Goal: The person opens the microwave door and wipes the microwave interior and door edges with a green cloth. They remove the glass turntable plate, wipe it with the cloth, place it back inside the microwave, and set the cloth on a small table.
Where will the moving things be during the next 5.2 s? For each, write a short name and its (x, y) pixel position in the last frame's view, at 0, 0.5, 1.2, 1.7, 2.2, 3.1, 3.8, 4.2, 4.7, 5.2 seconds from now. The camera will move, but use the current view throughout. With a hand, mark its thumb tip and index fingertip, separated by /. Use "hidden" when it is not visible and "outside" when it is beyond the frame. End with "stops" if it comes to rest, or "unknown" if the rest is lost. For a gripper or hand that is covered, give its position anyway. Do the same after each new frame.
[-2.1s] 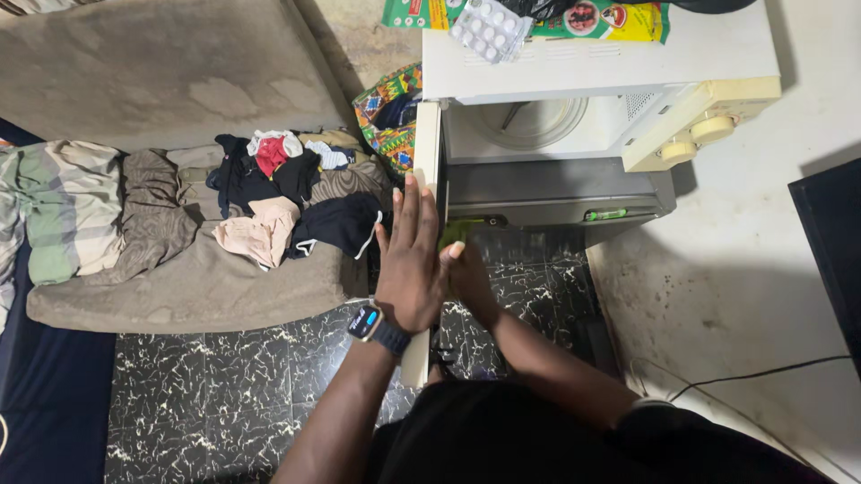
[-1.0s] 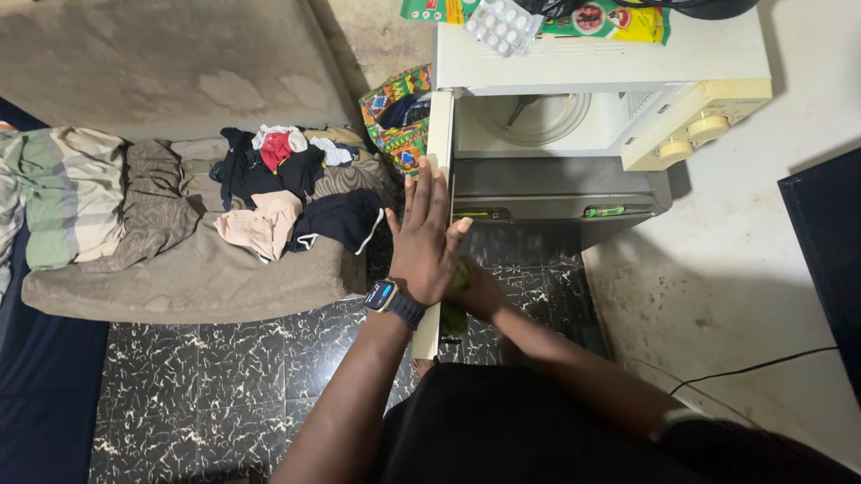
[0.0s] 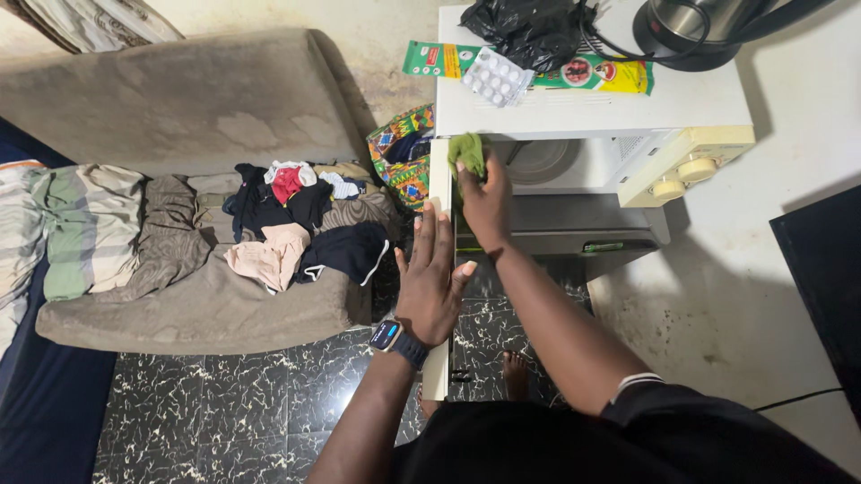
green cloth: (465, 155) (466, 252) (471, 307) (565, 306) (571, 263) (647, 153) (581, 193) (571, 183) (542, 220) (549, 170)
left hand: (474, 263)/(443, 216) (469, 259)/(440, 212) (468, 259)/(439, 208) (469, 273)/(435, 212) (570, 285)/(560, 249) (514, 268)/(514, 224) (507, 269)/(506, 239) (507, 265)/(509, 236) (507, 262)/(505, 232) (504, 257)/(501, 232)
right hand: (460, 166)/(467, 153) (448, 266)/(452, 260) (485, 298)/(471, 275) (572, 287)/(555, 268) (610, 242)/(606, 201) (617, 179)/(668, 138) (561, 204)/(586, 190) (573, 195)/(580, 179) (550, 197)/(556, 189) (558, 145)/(562, 147)

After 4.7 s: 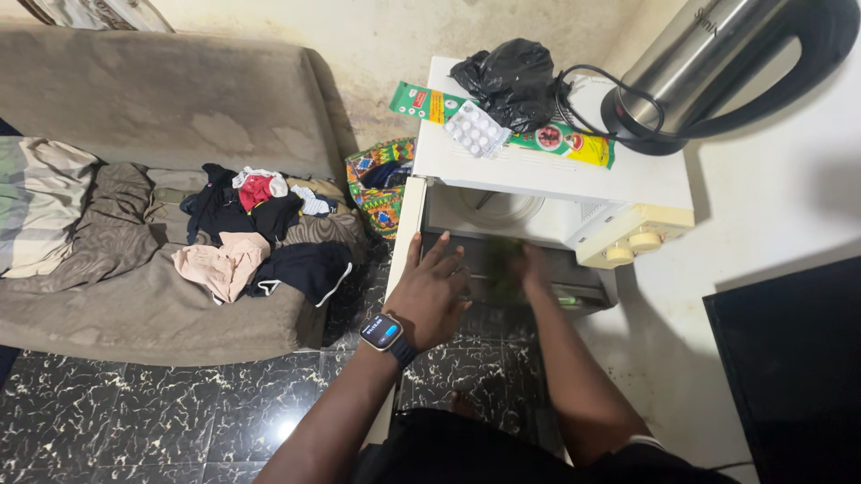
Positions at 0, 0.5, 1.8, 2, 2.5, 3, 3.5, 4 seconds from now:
green cloth: (503, 266) (515, 220) (501, 210) (511, 219) (574, 357) (537, 361) (545, 232) (507, 271)
glass turntable plate: (495, 206) (495, 206) hidden hidden (530, 306) (442, 341) (347, 338) (378, 334)
left hand: (462, 307)/(465, 277) (460, 302)/(460, 277) (464, 301)/(461, 279) (464, 299)/(463, 276) (458, 270)/(431, 224) (375, 311)/(426, 291) (263, 351)/(328, 310) (284, 364)/(349, 321)
right hand: (513, 245)/(519, 238) (525, 198)/(529, 200) (506, 186)/(507, 180) (519, 202)/(522, 199) (587, 337)/(579, 322) (550, 341)/(523, 307) (545, 231)/(566, 208) (503, 290)/(498, 268)

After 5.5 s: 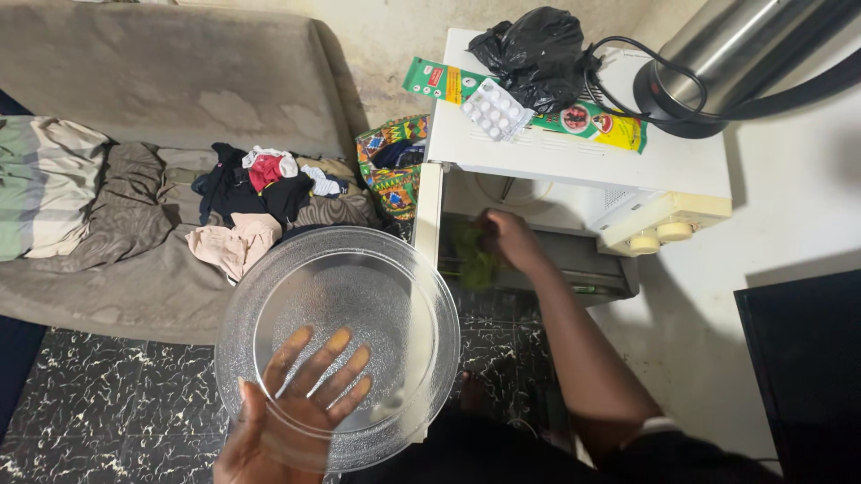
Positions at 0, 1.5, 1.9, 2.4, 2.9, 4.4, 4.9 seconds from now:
green cloth: (474, 253) hidden (549, 199) (568, 259) (557, 392) (542, 204) (551, 227)
glass turntable plate: (338, 348) (306, 336) (351, 312) (365, 326) (348, 333) (331, 354) (335, 348)
left hand: (247, 381)/(307, 335) (249, 350)/(295, 326) (260, 328)/(324, 303) (278, 338)/(338, 306) (260, 350)/(323, 313) (242, 398)/(305, 344) (241, 391)/(312, 335)
right hand: (484, 241)/(475, 228) (583, 123)/(572, 102) (595, 184)/(590, 164) (598, 267)/(584, 238) (550, 380)/(542, 372) (539, 219)/(533, 204) (553, 190)/(565, 171)

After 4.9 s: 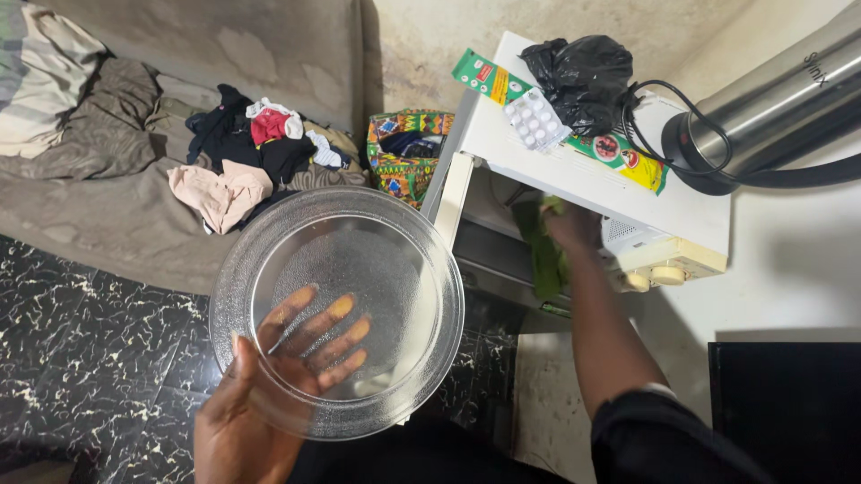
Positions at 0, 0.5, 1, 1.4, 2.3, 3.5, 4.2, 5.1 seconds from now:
green cloth: (543, 249) (533, 289) (511, 245) (493, 210) (544, 202) (487, 199) (621, 256) (559, 343)
glass turntable plate: (336, 313) (317, 326) (309, 333) (289, 360) (311, 346) (321, 329) (306, 328) (344, 312)
left hand: (236, 335)/(313, 296) (211, 355)/(288, 309) (207, 363)/(281, 316) (180, 404)/(258, 345) (217, 369)/(292, 330) (227, 341)/(297, 310) (220, 337)/(287, 306) (256, 316)/(321, 287)
right hand: (554, 214)/(569, 199) (543, 288)/(527, 266) (458, 195)/(460, 179) (484, 148)/(497, 128) (619, 204)/(613, 177) (500, 193)/(499, 173) (634, 255)/(653, 234) (566, 329)/(567, 319)

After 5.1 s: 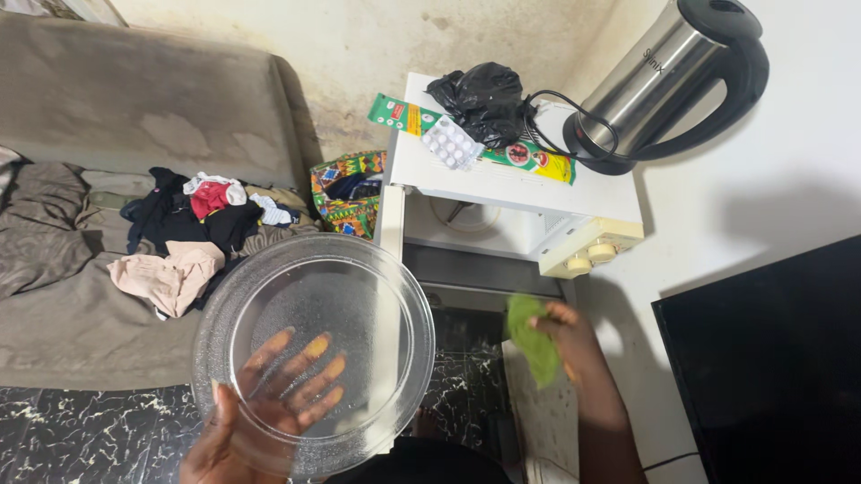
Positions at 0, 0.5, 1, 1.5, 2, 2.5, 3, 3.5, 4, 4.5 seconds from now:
green cloth: (531, 337) (512, 228) (510, 231) (524, 344) (492, 218) (446, 243) hidden hidden hidden (497, 228)
glass turntable plate: (313, 355) (307, 373) (263, 417) (263, 389) (277, 392) (246, 413) (258, 415) (259, 396) (294, 397) (296, 369)
left hand: (223, 379)/(286, 337) (209, 412)/(279, 361) outside/(234, 408) (172, 444)/(242, 375) (172, 445)/(247, 379) (145, 483)/(218, 406) outside/(226, 411) (152, 462)/(228, 389) (192, 469)/(267, 396) (196, 415)/(265, 357)
right hand: (534, 322)/(533, 313) (478, 245)/(509, 221) (501, 254)/(512, 230) (531, 327)/(521, 312) (494, 228)/(501, 205) (466, 240)/(458, 228) (433, 146)/(433, 140) (440, 220)/(443, 210) (472, 161)/(478, 150) (504, 252)/(511, 244)

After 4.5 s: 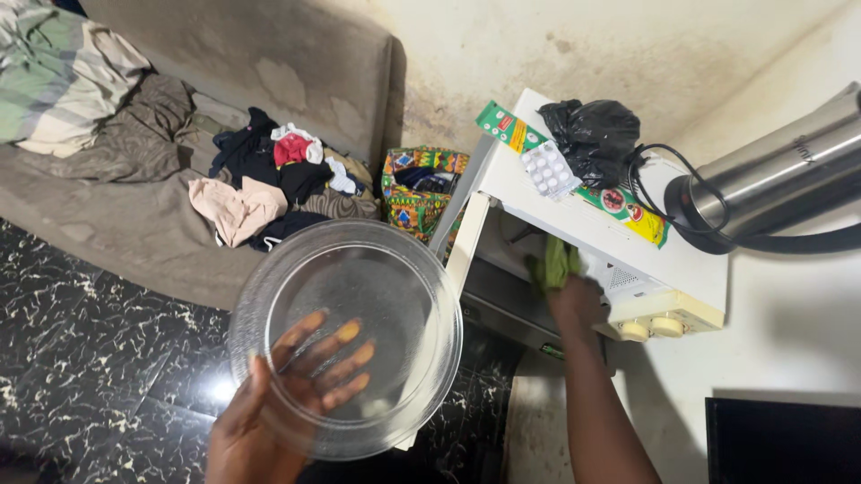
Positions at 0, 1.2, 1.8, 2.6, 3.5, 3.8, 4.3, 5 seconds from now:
green cloth: (554, 265) (467, 280) (452, 321) (475, 326) (488, 394) (545, 383) (522, 397) (527, 382)
glass turntable plate: (346, 340) (391, 312) (453, 354) (437, 353) (510, 332) (526, 328) (452, 380) (452, 345)
left hand: (253, 352)/(321, 319) (324, 311)/(380, 287) (402, 386)/(436, 335) (387, 398)/(427, 333) (414, 388)/(481, 324) (453, 394)/(538, 364) (382, 358)/(440, 324) (404, 390)/(444, 333)
right hand: (555, 291)/(564, 285) (484, 287)/(487, 274) (442, 320)/(457, 309) (482, 305)/(490, 303) (616, 387)/(545, 324) (569, 405)/(578, 338) (551, 381)/(545, 337) (542, 322)/(552, 319)

